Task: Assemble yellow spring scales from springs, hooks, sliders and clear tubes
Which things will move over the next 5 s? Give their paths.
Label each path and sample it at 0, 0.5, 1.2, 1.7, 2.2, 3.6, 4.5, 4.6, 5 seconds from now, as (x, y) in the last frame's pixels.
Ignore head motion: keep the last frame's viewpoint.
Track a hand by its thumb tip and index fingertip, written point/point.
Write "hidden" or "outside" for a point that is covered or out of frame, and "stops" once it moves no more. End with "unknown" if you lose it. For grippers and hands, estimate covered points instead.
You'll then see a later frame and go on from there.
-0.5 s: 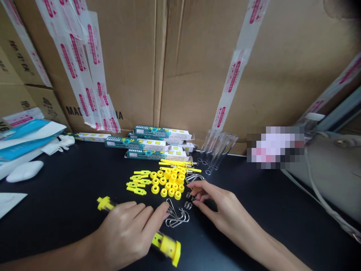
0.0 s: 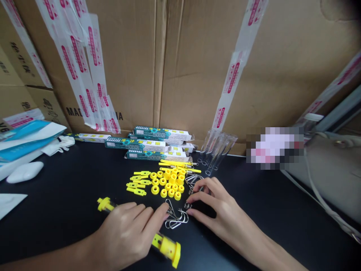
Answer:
yellow spring scale body: (156, 241) (156, 242) (157, 250) (156, 247) (157, 250) stops
yellow end cap: (171, 251) (172, 251) (174, 262) (173, 258) (173, 260) stops
clear plastic tube: (157, 241) (157, 242) (159, 251) (158, 247) (159, 250) stops
small metal spring: hidden hidden (176, 222) (200, 196) (194, 196) (191, 194) stops
left hand: (159, 214)/(167, 207) (160, 214)/(168, 207) (161, 227)/(171, 214) (168, 221)/(173, 210) (167, 223)/(173, 212) (167, 223)/(171, 214) (165, 225)/(169, 215) (165, 226)/(170, 215) (168, 223)/(171, 213)
right hand: (191, 208)/(188, 202) (196, 208)/(190, 202) (174, 226)/(174, 226) (205, 198)/(196, 197) (197, 196)/(187, 193) (199, 194)/(186, 187) (188, 205)/(182, 202) (187, 206)/(183, 203) (192, 204)/(188, 204)

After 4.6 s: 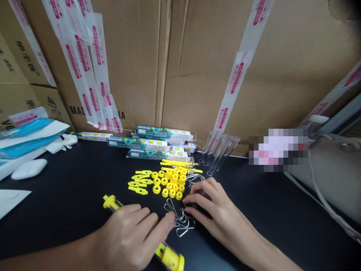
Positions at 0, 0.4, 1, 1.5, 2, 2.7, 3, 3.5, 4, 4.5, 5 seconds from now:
yellow spring scale body: (159, 250) (159, 250) (159, 250) (159, 249) (159, 249) (159, 249) (159, 248) (161, 228) (169, 211) (169, 209) (167, 216)
yellow end cap: (174, 260) (174, 261) (174, 260) (175, 260) (174, 260) (174, 259) (174, 258) (176, 235) (193, 209) (195, 201) (208, 186)
clear plastic tube: (161, 251) (161, 250) (160, 251) (161, 250) (161, 250) (161, 249) (161, 249) (163, 228) (175, 210) (174, 209) (172, 215)
small metal spring: (184, 203) (189, 204) (202, 197) (198, 200) (196, 199) (193, 199) stops
left hand: (166, 225)/(171, 214) (170, 223)/(173, 213) (169, 224)/(172, 214) (170, 224)/(172, 214) (170, 223)/(172, 214) (170, 224)/(172, 215) (169, 222)/(172, 214) (159, 212)/(170, 200) (170, 217)/(172, 202) (169, 215)/(170, 202) (167, 215)/(168, 203)
right hand: (189, 206)/(184, 203) (194, 204)/(189, 204) (208, 199)/(201, 193) (206, 202)/(195, 193) unknown

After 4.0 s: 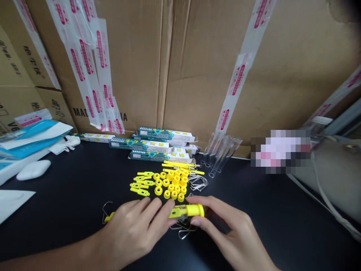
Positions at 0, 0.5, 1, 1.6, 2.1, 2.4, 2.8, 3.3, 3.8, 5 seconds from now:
yellow spring scale body: (171, 213) (171, 211) (169, 218) (171, 252) (169, 249) (174, 251) (175, 260) (168, 240) (164, 223) (164, 233)
yellow end cap: (195, 211) (197, 203) (210, 188) (192, 207) (191, 211) (184, 239) (187, 247) (178, 221) (176, 214) (179, 220)
clear plastic tube: (177, 212) (176, 210) (174, 217) (176, 255) (175, 252) (179, 254) (179, 261) (172, 241) (168, 224) (169, 235)
metal wire hook: (187, 231) (187, 231) (187, 231) (187, 231) (187, 231) (188, 231) (189, 230) (191, 230) (191, 236) (190, 213)
left hand: (172, 218)/(174, 203) (171, 217)/(172, 204) (170, 216)/(170, 204) (167, 233)/(189, 218) (173, 233)/(185, 213) (166, 243)/(185, 224) (162, 255)/(186, 231) (159, 227)/(179, 216) (164, 218)/(174, 209) (156, 218)/(176, 214)
right hand: (192, 216)/(187, 203) (198, 205)/(190, 198) (211, 191)/(204, 181) (197, 209)/(188, 197) (195, 211)/(187, 201) (177, 243)/(183, 214) (179, 233)/(186, 222) (195, 234)/(195, 226) (205, 225)/(199, 231) (192, 210)/(191, 226)

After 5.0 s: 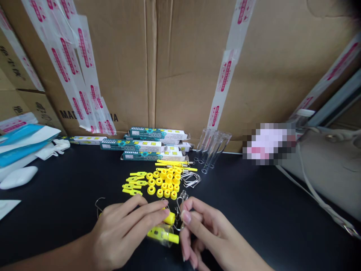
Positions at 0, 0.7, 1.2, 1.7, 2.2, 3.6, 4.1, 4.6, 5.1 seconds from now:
yellow spring scale body: (155, 233) (158, 249) (159, 237) (164, 253) (158, 236) (154, 248) (155, 235) (159, 254) (158, 237)
yellow end cap: (169, 218) (173, 222) (170, 217) (174, 224) (169, 214) hidden hidden (151, 230) hidden
clear plastic tube: (160, 234) (163, 250) (164, 238) (168, 255) (162, 238) (160, 251) (160, 236) (164, 257) (163, 239)
small metal spring: hidden hidden hidden hidden hidden (165, 219) (165, 219) (167, 224) (193, 206)
left hand: (147, 218)/(167, 212) (148, 234)/(168, 222) (147, 226)/(168, 216) (149, 239)/(171, 226) (150, 223)/(168, 212) (164, 223)/(163, 218) (155, 219)/(162, 212) (161, 233)/(163, 227) (164, 224)/(164, 219)
right hand: (179, 208)/(181, 223) (180, 204)/(181, 219) (178, 206)/(180, 222) (176, 205)/(178, 224) (182, 202)/(183, 219) (187, 215)/(184, 221) (175, 224)/(170, 217) (166, 227)/(166, 228) (201, 205)/(189, 192)

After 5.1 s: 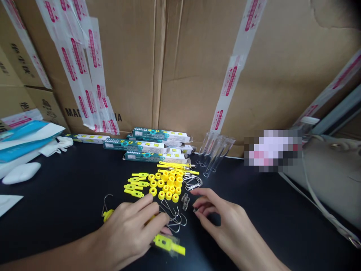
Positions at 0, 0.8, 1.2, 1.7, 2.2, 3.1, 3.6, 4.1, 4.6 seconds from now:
yellow spring scale body: (160, 240) (160, 222) (160, 246) (164, 262) (161, 240) (163, 243) (163, 241) (161, 242) (157, 242)
yellow end cap: hidden hidden hidden (165, 230) (165, 226) (166, 220) (166, 218) (167, 219) (177, 203)
clear plastic tube: (165, 242) (165, 223) (166, 249) (168, 262) (166, 241) (167, 244) (167, 241) (167, 242) (162, 243)
bunch of metal handle rings: (192, 181) (192, 181) (192, 181) (192, 181) (192, 181) (192, 181) (198, 184) stops
small metal spring: (195, 210) (191, 205) stops
left hand: (166, 226)/(166, 222) (158, 209)/(167, 207) (154, 226)/(174, 213) (154, 244)/(170, 234) (153, 233)/(170, 221) (162, 229)/(174, 219) (161, 230)/(173, 219) (156, 234)/(168, 217) (162, 229)/(159, 228)
right hand: (203, 209)/(191, 195) (197, 203)/(189, 191) (196, 208)/(189, 195) (190, 221)/(182, 211) (194, 204)/(192, 202) (201, 190)/(194, 183) (207, 187)/(204, 186) (180, 259)/(169, 227) unknown

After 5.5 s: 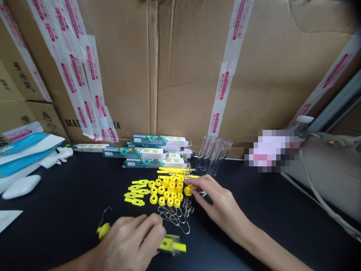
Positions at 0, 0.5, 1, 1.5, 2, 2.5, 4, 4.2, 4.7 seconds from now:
yellow spring scale body: (164, 244) (168, 226) (162, 223) (176, 201) (174, 212) (177, 226) (161, 207) (162, 209) (162, 213)
clear plastic tube: (169, 245) (173, 225) (176, 222) (182, 200) (178, 213) (184, 228) (233, 172) (233, 171) (223, 163)
left hand: (160, 232)/(162, 239) (159, 224)/(165, 221) (161, 229)/(171, 216) (160, 213)/(158, 200) (148, 202)/(153, 212) (148, 198)/(147, 223) (148, 188)/(137, 211) (148, 188)/(141, 209) (148, 190)/(145, 210)
right hand: (194, 191)/(185, 184) (194, 192)/(188, 192) (183, 237)/(178, 216) (208, 193)/(202, 187) (205, 199)/(202, 225) (212, 233)/(206, 236) (225, 169)/(229, 171) (222, 173)/(225, 173) (216, 176)/(220, 172)

